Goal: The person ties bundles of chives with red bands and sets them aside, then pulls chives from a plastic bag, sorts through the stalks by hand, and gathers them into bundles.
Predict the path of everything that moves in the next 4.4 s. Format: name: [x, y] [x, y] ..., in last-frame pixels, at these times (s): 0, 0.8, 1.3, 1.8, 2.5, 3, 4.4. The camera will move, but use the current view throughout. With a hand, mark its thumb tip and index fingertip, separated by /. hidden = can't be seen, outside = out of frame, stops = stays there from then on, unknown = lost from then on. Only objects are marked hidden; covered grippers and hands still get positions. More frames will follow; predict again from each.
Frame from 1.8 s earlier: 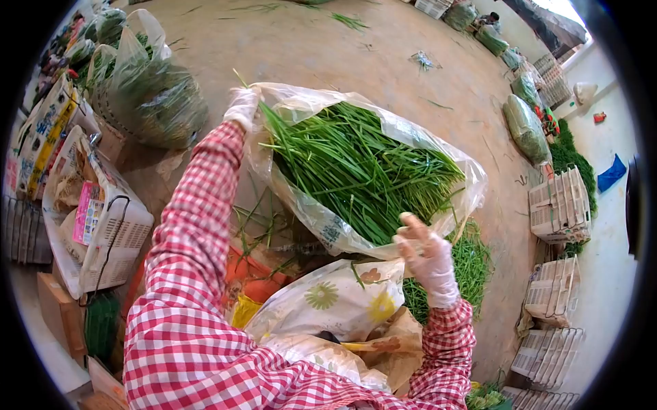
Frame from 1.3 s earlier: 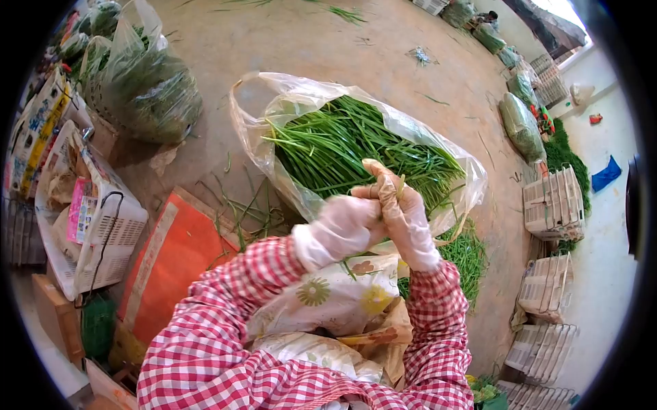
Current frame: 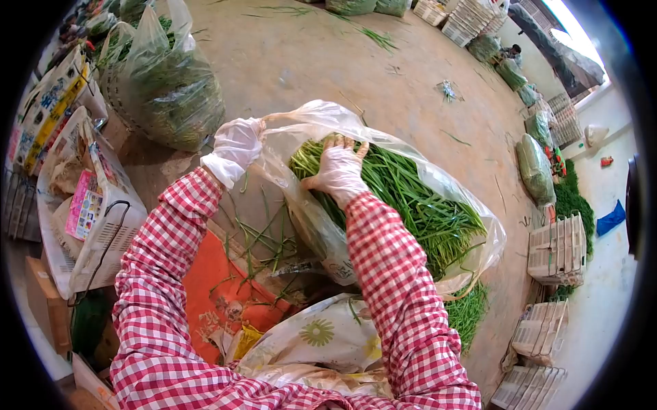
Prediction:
bunch of green chives: [344, 174] [421, 215] [425, 225] [435, 241] [460, 296] [458, 313] outside
left hand: [263, 131]/[259, 129] [272, 168]/[269, 132] [373, 147]/[383, 151] [433, 189]/[442, 194] [469, 251]/[470, 228] [476, 281]/[483, 279] [376, 394]/[386, 378]
right hand: [307, 186]/[332, 135] [437, 204]/[445, 188] [432, 216]/[441, 195] [445, 237]/[456, 213] [478, 284]/[499, 274] [481, 294]/[491, 276] [448, 401]/[447, 390]

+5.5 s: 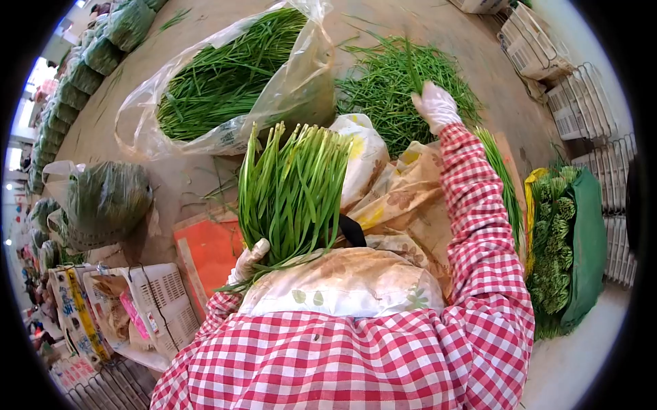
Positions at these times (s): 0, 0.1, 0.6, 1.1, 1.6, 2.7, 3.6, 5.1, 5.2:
left hand: [264, 244]/[275, 239] [261, 243]/[270, 239] [249, 240]/[267, 223] [241, 232]/[267, 214] [232, 228]/[256, 210] [228, 231]/[257, 203] [241, 241]/[250, 230] [257, 243]/[264, 238] [263, 247]/[267, 238]
right hand: [410, 94]/[420, 87] [408, 103]/[418, 89] [312, 161]/[298, 148] [381, 90]/[380, 81] [400, 120]/[391, 129] [386, 88]/[377, 72] [337, 104]/[333, 99] [346, 78]/[345, 63] [308, 118]/[309, 96]

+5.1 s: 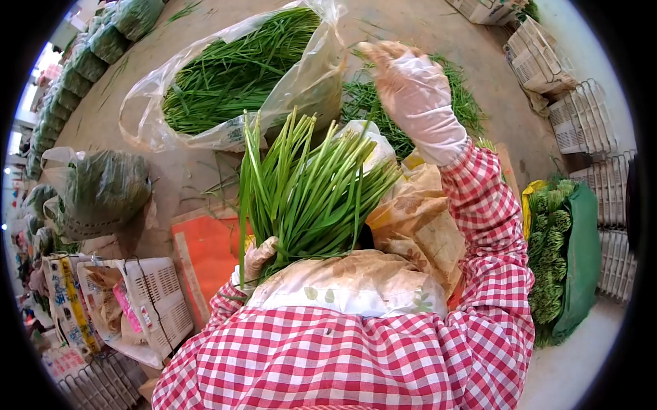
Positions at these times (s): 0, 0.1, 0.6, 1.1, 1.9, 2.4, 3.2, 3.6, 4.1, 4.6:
bunch of green chives: [306, 195] [306, 194] [298, 193] [295, 194] [300, 182] [340, 195] [307, 189] [323, 188] [314, 189] [322, 194]
left hand: [259, 242]/[265, 236] [265, 246]/[269, 237] [258, 234]/[275, 228] [252, 240]/[273, 224] [295, 234]/[299, 205] [272, 200]/[282, 155] [265, 228]/[286, 207] [285, 238]/[295, 211] [279, 243]/[288, 207] [281, 241]/[296, 210]
right hand: [365, 83]/[364, 68] [327, 120]/[328, 98] [354, 126]/[377, 127] [343, 162]/[347, 137] [345, 157]/[317, 148] [353, 140]/[315, 130] [351, 161]/[350, 144] [378, 95]/[381, 62] [301, 182]/[351, 82] [350, 151]/[348, 95]

